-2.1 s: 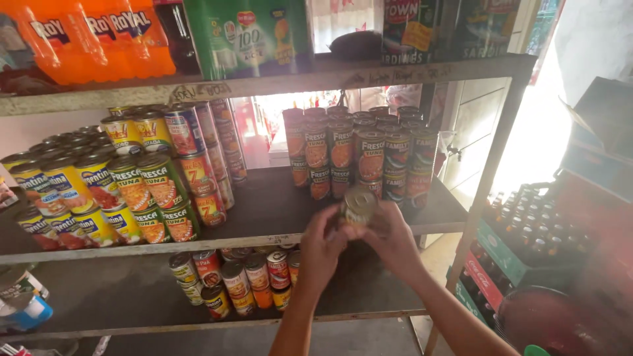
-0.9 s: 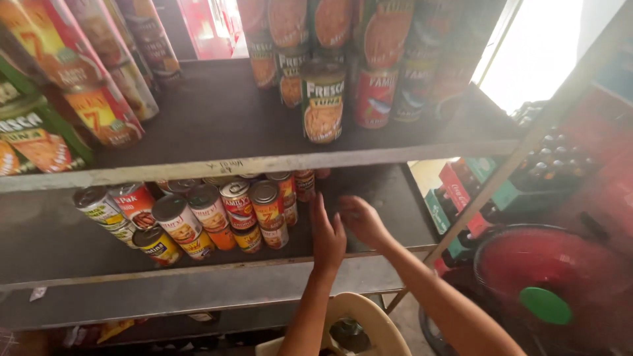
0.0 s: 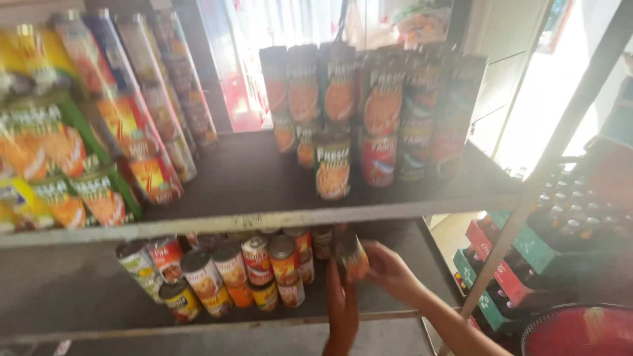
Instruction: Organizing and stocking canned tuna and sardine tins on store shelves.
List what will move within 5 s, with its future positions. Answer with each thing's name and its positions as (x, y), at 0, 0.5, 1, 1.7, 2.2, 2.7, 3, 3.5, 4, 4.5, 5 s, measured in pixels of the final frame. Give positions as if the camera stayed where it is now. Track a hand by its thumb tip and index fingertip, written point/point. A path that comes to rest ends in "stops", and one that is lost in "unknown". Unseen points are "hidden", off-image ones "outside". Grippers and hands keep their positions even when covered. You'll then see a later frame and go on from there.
green Fresca tuna can: (333, 166) (333, 166) (333, 166) (340, 157) (341, 153) (341, 140) stops
green Fresca tuna can: (350, 255) (345, 149) (318, 85) (338, 69) stops
bright green Fresca spicy tuna can: hidden hidden hidden hidden hidden hidden hidden (342, 188) (356, 189) (348, 232) (282, 139)
left hand: (349, 277)/(336, 258) (333, 182)/(315, 142) (304, 116)/(295, 87) (328, 157)/(318, 142) (331, 164)/(317, 124) (360, 284)/(359, 269) (367, 289)/(365, 275) (353, 204)/(341, 190) (351, 202)/(342, 181) (345, 255)/(321, 231) (276, 151)/(264, 129)
right hand: (362, 272)/(355, 249) (361, 187)/(366, 140) (327, 115)/(330, 83) (349, 161)/(361, 133) (353, 173)/(351, 160) (371, 291)/(361, 277) (381, 295)/(375, 283) (356, 201)/(351, 191) (359, 192)/(365, 177) (362, 265)/(372, 235) (323, 157)/(308, 128)

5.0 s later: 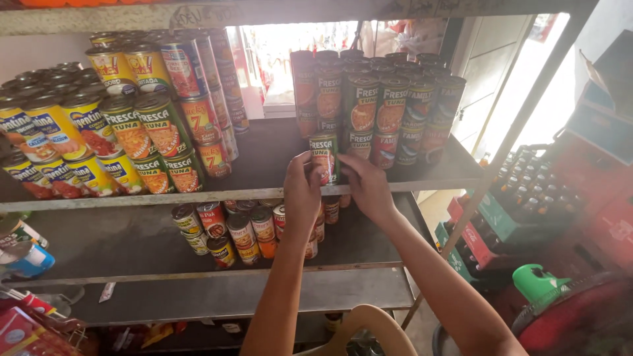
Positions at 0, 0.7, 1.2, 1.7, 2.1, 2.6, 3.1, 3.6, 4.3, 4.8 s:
bright green Fresca spicy tuna can: (323, 160) (324, 147) (324, 147) (324, 147) (324, 147) (324, 147) (324, 147) (321, 140) stops
dark green Fresca tuna can: hidden hidden (347, 186) (355, 203) (372, 222) (328, 92) (326, 85) (324, 90) stops
left hand: (318, 167)/(311, 153) (361, 229)/(360, 217) (344, 197)/(347, 188) (354, 217)/(345, 206) (377, 235)/(361, 225) (330, 97)/(309, 75) (322, 107)/(305, 87) (317, 127)/(302, 104) (332, 227)/(327, 210) (344, 216)/(329, 204)
right hand: (349, 172)/(341, 154) (368, 229)/(361, 216) (347, 194)/(347, 178) (358, 212)/(359, 200) (374, 237)/(375, 211) (331, 100)/(346, 73) (327, 111)/(345, 80) (328, 139)/(338, 111) (353, 219)/(345, 209) (332, 215)/(332, 201)

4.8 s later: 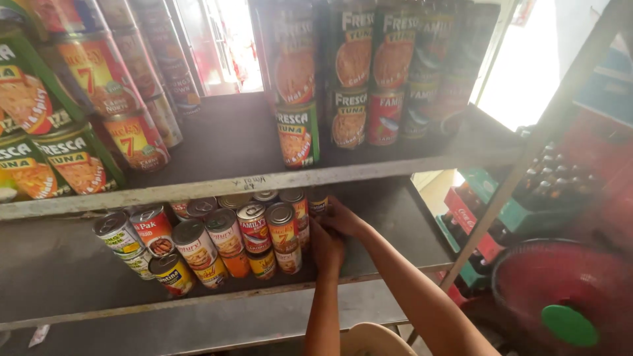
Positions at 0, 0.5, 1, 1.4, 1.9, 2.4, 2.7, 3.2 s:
yellow Argentina meat can: (318, 204) (329, 204) (339, 225) (305, 249) outside outside outside outside
left hand: (331, 221)/(312, 207) (332, 223)/(316, 203) (332, 234)/(325, 217) (295, 271)/(287, 247) outside outside outside outside
right hand: (317, 219)/(315, 203) (324, 217)/(339, 200) (341, 240)/(347, 221) (302, 276)/(304, 240) outside outside outside outside

